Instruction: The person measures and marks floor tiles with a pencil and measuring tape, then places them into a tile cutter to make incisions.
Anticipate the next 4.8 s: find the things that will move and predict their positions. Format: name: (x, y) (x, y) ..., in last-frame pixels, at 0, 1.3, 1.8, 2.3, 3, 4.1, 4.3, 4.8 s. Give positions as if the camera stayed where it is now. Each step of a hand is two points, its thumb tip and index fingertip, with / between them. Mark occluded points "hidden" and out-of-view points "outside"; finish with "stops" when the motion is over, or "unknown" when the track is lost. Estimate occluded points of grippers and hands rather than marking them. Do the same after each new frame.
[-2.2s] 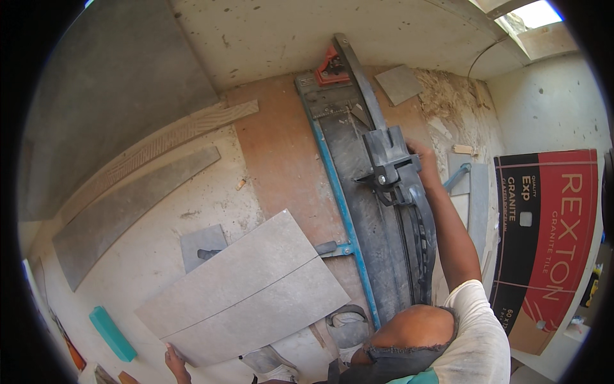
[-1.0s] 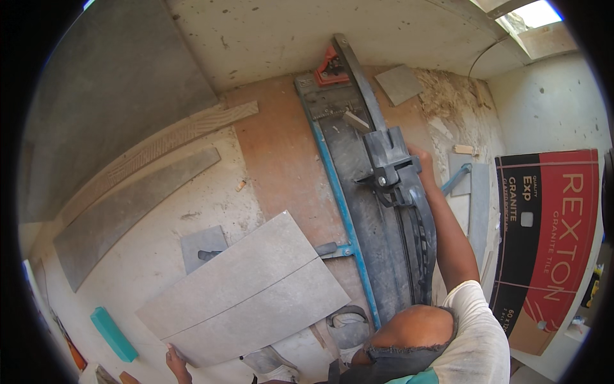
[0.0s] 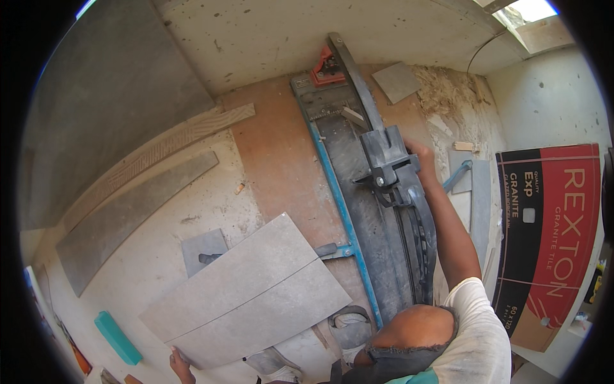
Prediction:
large light grey marked floor tile: (248, 296) (246, 277) (244, 277) (242, 278) (246, 277) (259, 305) (256, 290) (262, 284)
small narrow tile offcut strip: (356, 118) (331, 207) (324, 182) (305, 206) (269, 247) (277, 285) stops
left hand: (171, 347)/(180, 354) (170, 341)/(178, 338) (170, 341)/(178, 337) (169, 342)/(177, 339) (168, 343)/(175, 337) (169, 360)/(176, 351) (164, 350)/(172, 341) (159, 339)/(167, 330)
right hand: (400, 153)/(397, 137) (319, 176)/(318, 174) (317, 150)/(314, 153) (311, 163)/(309, 166) (268, 192)/(277, 198) (364, 282)/(363, 286) (371, 264)/(367, 271) (379, 258)/(374, 266)

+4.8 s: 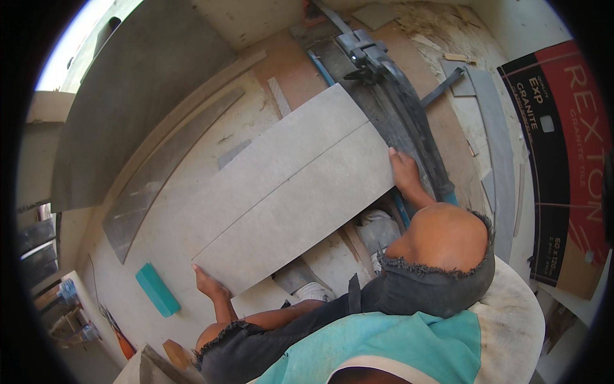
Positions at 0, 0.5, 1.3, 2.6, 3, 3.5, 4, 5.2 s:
large light grey marked floor tile: (288, 184) (300, 189) (324, 143) (267, 181) (282, 169) (292, 173) (301, 180) (307, 168)
left hand: (194, 265)/(204, 260) (190, 245)/(204, 250) (227, 113)/(228, 128) (180, 255)/(190, 258) (208, 260)/(218, 256) (232, 274)/(241, 270) (266, 282)/(274, 286) (242, 191)/(249, 206)
right hand: (392, 150)/(392, 164) (409, 175)/(406, 186) (430, 225)/(425, 228) (376, 157)/(379, 164) (382, 125)/(386, 124) (382, 133)/(392, 131) (366, 170)/(355, 179) (366, 144)/(358, 152)

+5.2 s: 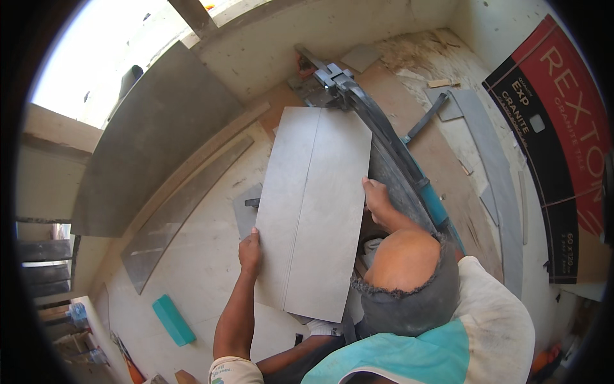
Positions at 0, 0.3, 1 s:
large light grey marked floor tile: (312, 206) (319, 197) (327, 195)
tile cutter sliding carriage with handle: (337, 84) (337, 84) (322, 75)
left hand: (253, 229)/(260, 243) (269, 225)/(278, 237) (280, 228)/(291, 237)
right hand: (363, 179)/(357, 188) (370, 160)/(368, 171) (408, 184)/(425, 157)

